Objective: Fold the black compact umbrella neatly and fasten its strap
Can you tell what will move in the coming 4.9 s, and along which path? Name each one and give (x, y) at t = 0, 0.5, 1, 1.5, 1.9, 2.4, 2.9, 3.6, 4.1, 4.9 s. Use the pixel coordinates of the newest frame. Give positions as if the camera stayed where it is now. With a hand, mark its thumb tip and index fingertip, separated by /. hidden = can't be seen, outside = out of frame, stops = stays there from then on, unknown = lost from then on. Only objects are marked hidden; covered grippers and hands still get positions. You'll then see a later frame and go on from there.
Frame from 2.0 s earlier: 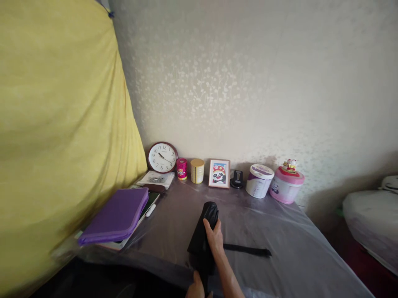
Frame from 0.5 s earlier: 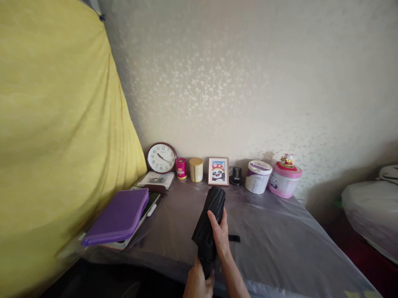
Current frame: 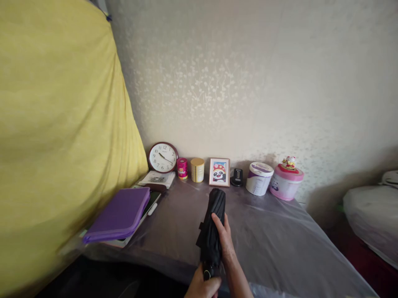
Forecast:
black compact umbrella: (212, 232) (212, 232) (211, 232) (211, 231) (208, 233) (209, 233) (209, 236) (207, 236) stops
left hand: (221, 276)/(219, 276) (215, 273)/(210, 257) (212, 275)/(206, 254) (217, 272)/(219, 263) (208, 276)/(197, 248) (214, 279)/(216, 272) (212, 276)/(206, 249) (208, 276)/(199, 244) (191, 268)/(193, 234) (189, 267)/(194, 235)
right hand: (214, 215)/(216, 208) (214, 216)/(216, 212) (211, 217)/(214, 213) (215, 216)/(211, 216) (208, 220)/(212, 215) (210, 219)/(209, 218) (212, 219)/(208, 220) (207, 222)/(207, 220) (208, 225)/(216, 214) (214, 234)/(212, 235)

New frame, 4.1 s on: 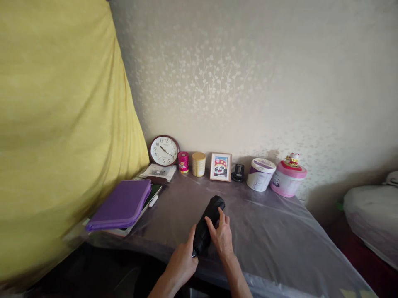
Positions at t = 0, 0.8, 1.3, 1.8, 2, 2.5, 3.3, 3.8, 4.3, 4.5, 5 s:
right hand: (209, 219)/(217, 208) (215, 227)/(213, 228) (213, 224)/(211, 225) (212, 220)/(210, 221) (220, 218)/(217, 220) (213, 221)/(211, 219) (204, 220)/(203, 215) (204, 219)/(200, 216) (204, 218)/(203, 218) (214, 222)/(213, 223) (233, 235)/(231, 235)

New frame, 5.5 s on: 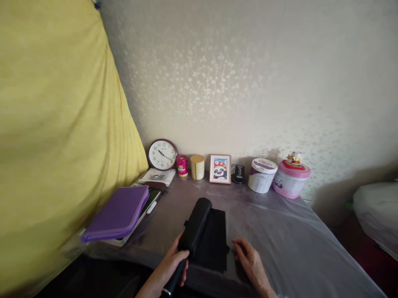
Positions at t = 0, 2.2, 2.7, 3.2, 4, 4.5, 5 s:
black compact umbrella: (197, 232) (216, 228) (217, 233) (222, 234) (223, 241) (221, 240) (220, 239)
right hand: (235, 244)/(232, 243) (242, 230)/(240, 227) (251, 257)/(246, 261) (279, 271)/(271, 269) (227, 222)/(219, 220) (213, 216)/(208, 216) (211, 216)/(207, 217)

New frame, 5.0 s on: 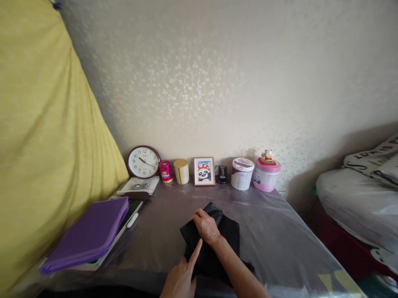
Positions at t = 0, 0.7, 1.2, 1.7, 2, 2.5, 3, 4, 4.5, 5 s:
black compact umbrella: (205, 240) (205, 239) (204, 229) (205, 238) (207, 239) (208, 239) (205, 239) stops
right hand: (195, 219)/(192, 220) (202, 228)/(197, 223) (209, 202)/(206, 204) (217, 205)/(214, 202) (244, 231)/(237, 226) (243, 249)/(233, 245) (229, 230)/(218, 225) (198, 220)/(193, 218) (196, 220)/(192, 216) (202, 226)/(197, 222)

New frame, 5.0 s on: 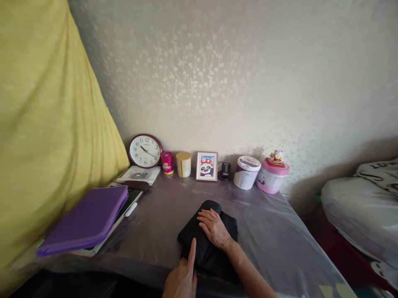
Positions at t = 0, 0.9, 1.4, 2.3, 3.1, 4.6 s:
left hand: (189, 274)/(193, 241) (191, 271)/(187, 244) (191, 269)/(187, 244) (191, 269)/(187, 244) (193, 274)/(192, 241) (191, 264)/(187, 239)
right hand: (201, 224)/(196, 219) (221, 209)/(218, 204) (237, 232)/(235, 230) (205, 211)/(207, 206) (195, 214)/(193, 212) (229, 215)/(226, 211)

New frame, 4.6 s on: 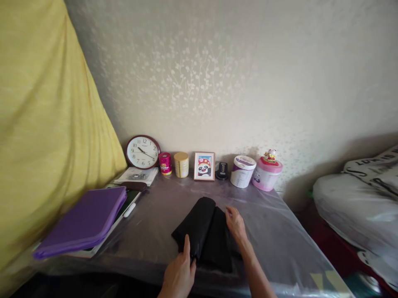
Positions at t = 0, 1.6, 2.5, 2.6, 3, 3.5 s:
left hand: (191, 260)/(186, 236) (191, 259)/(186, 236) (191, 268)/(192, 238) (190, 268)/(193, 239) (189, 261)/(189, 236) (189, 260)/(186, 236)

